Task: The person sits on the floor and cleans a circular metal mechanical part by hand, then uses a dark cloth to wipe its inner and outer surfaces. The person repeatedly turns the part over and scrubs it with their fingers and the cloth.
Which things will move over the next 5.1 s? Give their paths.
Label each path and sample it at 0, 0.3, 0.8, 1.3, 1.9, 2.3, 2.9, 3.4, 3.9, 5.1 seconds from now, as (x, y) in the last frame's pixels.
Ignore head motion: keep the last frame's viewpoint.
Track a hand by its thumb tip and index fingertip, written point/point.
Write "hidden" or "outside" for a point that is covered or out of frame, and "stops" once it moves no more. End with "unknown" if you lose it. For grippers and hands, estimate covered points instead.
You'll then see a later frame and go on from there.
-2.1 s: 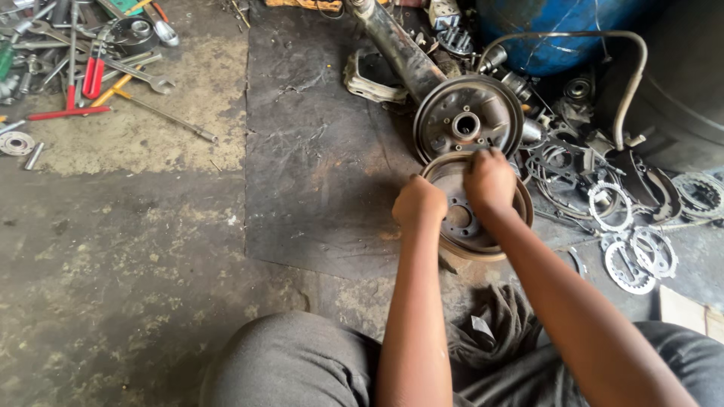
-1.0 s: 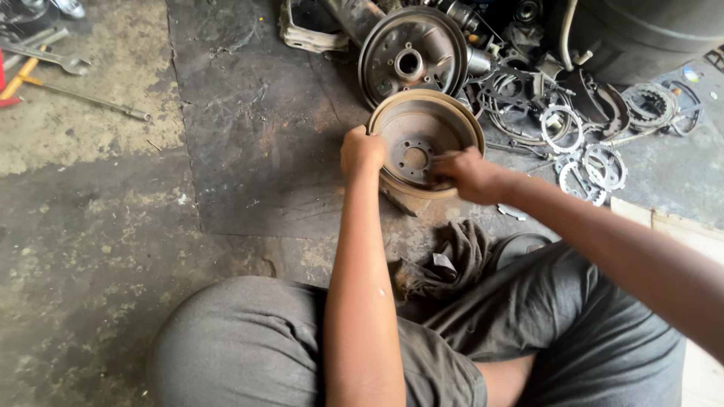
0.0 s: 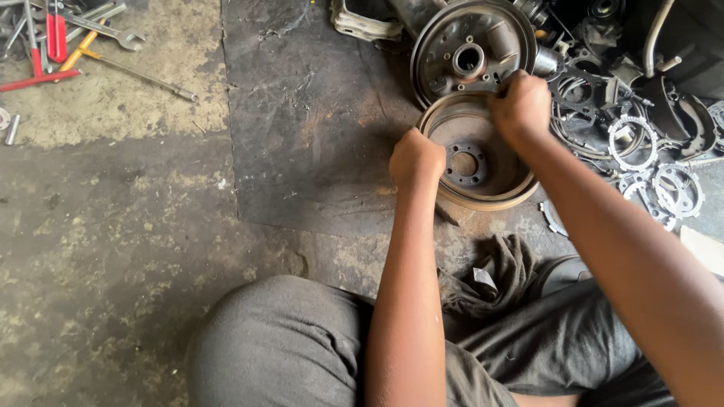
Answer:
rusty metal brake drum: (477, 151) (484, 151) (477, 156) (479, 159) (474, 151) (502, 140) (497, 142) (492, 154) (482, 157) (470, 195)
small piece of sandpaper: (501, 88) (481, 97) (456, 188) (608, 113) hidden hidden hidden hidden hidden hidden
left hand: (433, 151)/(421, 145) (428, 145)/(422, 141) (424, 141)/(412, 112) (426, 136)/(398, 147) (426, 128)/(413, 145) (463, 117)/(434, 140) (442, 107)/(449, 109) (432, 138)/(444, 136) (417, 141)/(418, 145) (410, 151)/(401, 166)
right hand: (492, 99)/(500, 97) (468, 94)/(474, 94) (466, 199)/(451, 192) (607, 127)/(601, 121) (557, 128)/(519, 128) (582, 123)/(540, 127) (568, 130)/(555, 140) (559, 148)/(556, 145) (536, 140)/(522, 136) (517, 160)/(491, 171)

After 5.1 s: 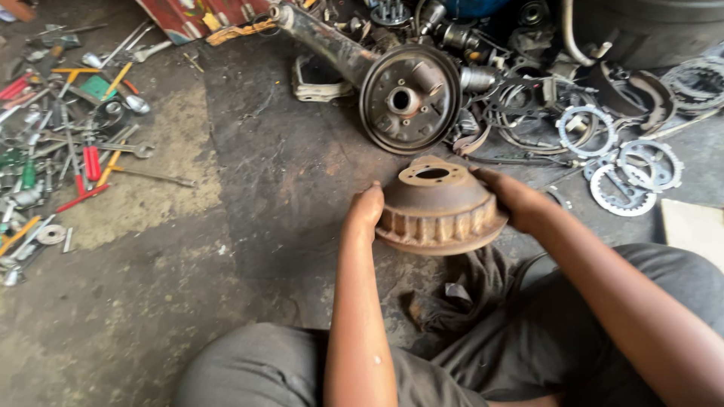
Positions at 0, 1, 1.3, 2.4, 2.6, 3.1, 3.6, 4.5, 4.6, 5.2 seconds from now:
rusty metal brake drum: (439, 207) (424, 186) (413, 187) (415, 174) (415, 172) (409, 176) stops
dark cloth rag: (464, 292) (464, 292) (464, 292) (477, 237) (528, 185) (470, 203) (459, 203) (461, 206) (455, 208) (459, 201)
left hand: (376, 178)/(376, 191) (366, 188)/(363, 210) (362, 186)/(360, 210) (361, 174)/(360, 188) (362, 177)/(362, 194) (455, 172)/(452, 163) (452, 164)/(455, 144) (457, 168)/(460, 166) (454, 167)/(456, 163) (460, 169)/(462, 162)
right hand: (472, 168)/(455, 181) (473, 155)/(473, 166) (466, 167)/(464, 167) (516, 198)/(505, 194) (560, 133)/(547, 141) (475, 163)/(472, 165) (480, 156)/(474, 155) (476, 169)/(462, 154) (471, 178)/(459, 160) (482, 166)/(478, 158)

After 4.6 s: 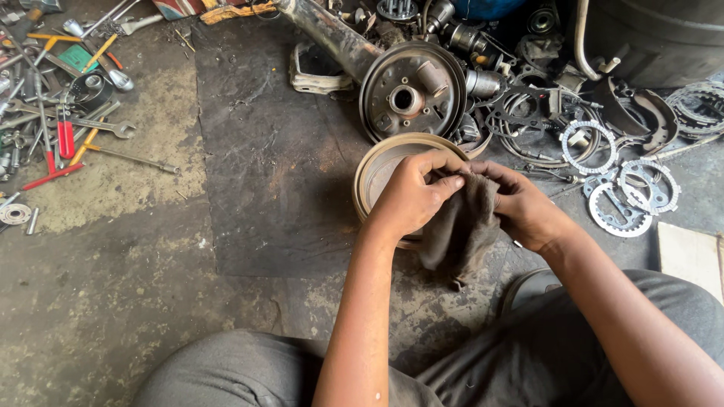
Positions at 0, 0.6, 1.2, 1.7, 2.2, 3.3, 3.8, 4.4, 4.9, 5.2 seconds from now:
dark cloth rag: (464, 226) (466, 219) (462, 217) (487, 196) (588, 182) (531, 222) (556, 196) (569, 195) (572, 178) (560, 174)
left hand: (463, 181)/(464, 176) (468, 182)/(469, 175) (454, 166)/(444, 167) (423, 128)/(420, 128) (546, 202)/(539, 171) (376, 112)/(439, 118) (412, 126)/(491, 122) (520, 215)/(517, 199) (539, 232)/(533, 215) (492, 165)/(505, 187)
right hand: (478, 193)/(465, 172) (488, 180)/(485, 172) (494, 169)/(491, 167) (600, 136)/(568, 141) (620, 104)/(585, 92) (611, 130)/(584, 156) (656, 120)/(624, 126) (671, 106)/(621, 105) (689, 107)/(651, 89) (696, 98)/(645, 99)

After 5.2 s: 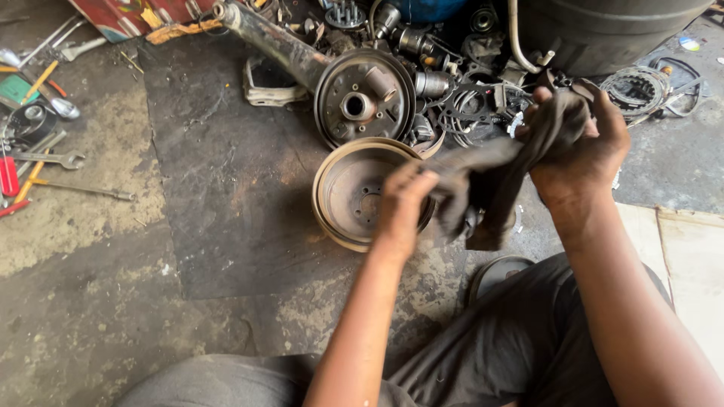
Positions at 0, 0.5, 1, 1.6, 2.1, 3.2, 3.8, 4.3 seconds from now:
rusty metal brake drum: (372, 194) (372, 194) (372, 194) (372, 194) (372, 194) (358, 197) (352, 201) (349, 205)
dark cloth rag: (498, 175) (448, 190) (429, 209) (556, 170) (487, 166) (436, 176) (418, 141) (424, 152)
left hand: (436, 173)/(451, 192) (393, 156)/(408, 150) (353, 140)/(376, 128) (508, 254)/(512, 249) (368, 172)/(367, 166) (335, 186)/(315, 176) (338, 184)/(319, 178) (334, 184)/(323, 176)
right hand: (600, 97)/(560, 102) (491, 145)/(514, 124) (488, 199)/(463, 217) (600, 107)/(594, 105) (477, 157)/(475, 157) (446, 190)/(442, 189) (411, 171)/(406, 166) (369, 185)/(366, 180)

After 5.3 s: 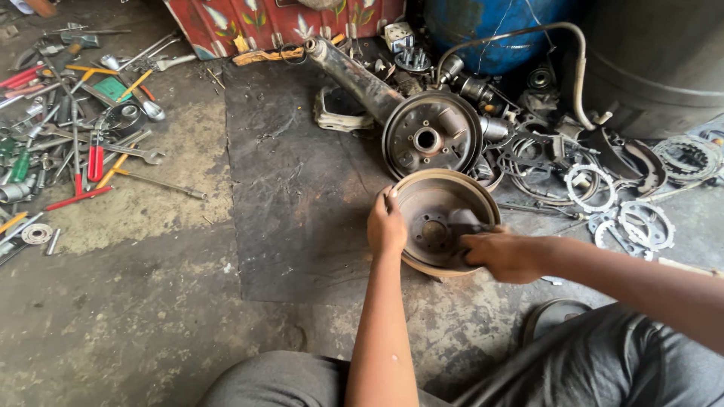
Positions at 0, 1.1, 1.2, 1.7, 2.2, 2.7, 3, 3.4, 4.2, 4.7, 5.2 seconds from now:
rusty metal brake drum: (443, 223) (442, 228) (444, 230) (434, 232) (430, 230) (428, 228) (428, 227) (433, 224) (444, 215) (427, 211) (455, 205)
dark cloth rag: (469, 232) (529, 292) (515, 303) (498, 265) (489, 261) (537, 232) (559, 233) (531, 238) (524, 223) (461, 234) (467, 247)
left hand: (390, 192)/(390, 188) (388, 199)/(387, 207) (389, 197)/(388, 207) (382, 199)/(374, 202) (388, 195)/(387, 210) (382, 191)/(384, 210) (383, 193)/(384, 208) (384, 191)/(384, 205) (427, 193)/(429, 173) (433, 182)/(419, 165) (460, 176)/(460, 164)
right hand: (494, 264)/(473, 271) (484, 262)/(491, 257) (479, 274)/(472, 264) (532, 226)/(501, 219) (524, 216)/(490, 223) (557, 218)/(553, 205) (568, 218)/(556, 199) (545, 233)/(558, 226) (542, 204)/(533, 186) (474, 248)/(465, 234) (426, 271)/(415, 264)

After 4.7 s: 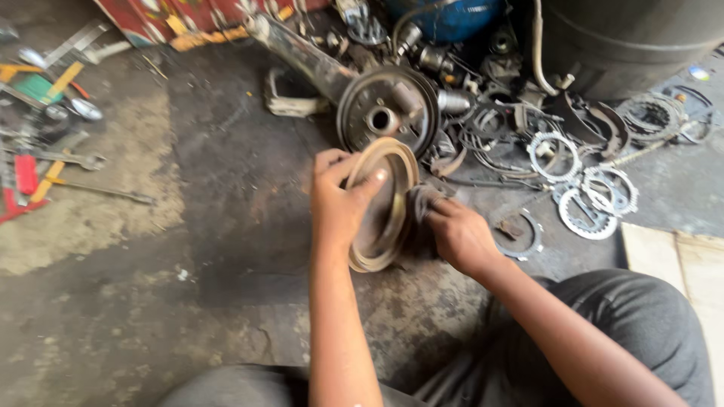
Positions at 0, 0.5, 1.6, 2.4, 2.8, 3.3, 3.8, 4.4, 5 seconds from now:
rusty metal brake drum: (379, 205) (409, 196) (398, 183) (386, 206) (381, 208) (374, 208) (375, 207) (380, 205) (399, 184)
dark cloth rag: (424, 220) (431, 234) hidden (468, 249) (424, 314) (432, 315) stops
small piece of sandpaper: (511, 228) (511, 228) (511, 228) (511, 228) (511, 228) (511, 228) (500, 232) (397, 201) hidden
left hand: (381, 174)/(366, 156) (409, 166)/(410, 152) (413, 154)/(409, 145) (363, 167)/(370, 158) (359, 167)/(369, 163) (356, 183)/(344, 160) (349, 198)/(344, 159) (365, 173)/(354, 158) (409, 183)/(397, 154)
right hand: (437, 235)/(428, 221) (389, 262)/(378, 255) (411, 175)/(405, 173) (495, 231)/(489, 215) (441, 311)/(441, 296) (517, 232)/(521, 216) (506, 238)/(505, 228) (404, 211)/(396, 203) (387, 217)/(387, 210)

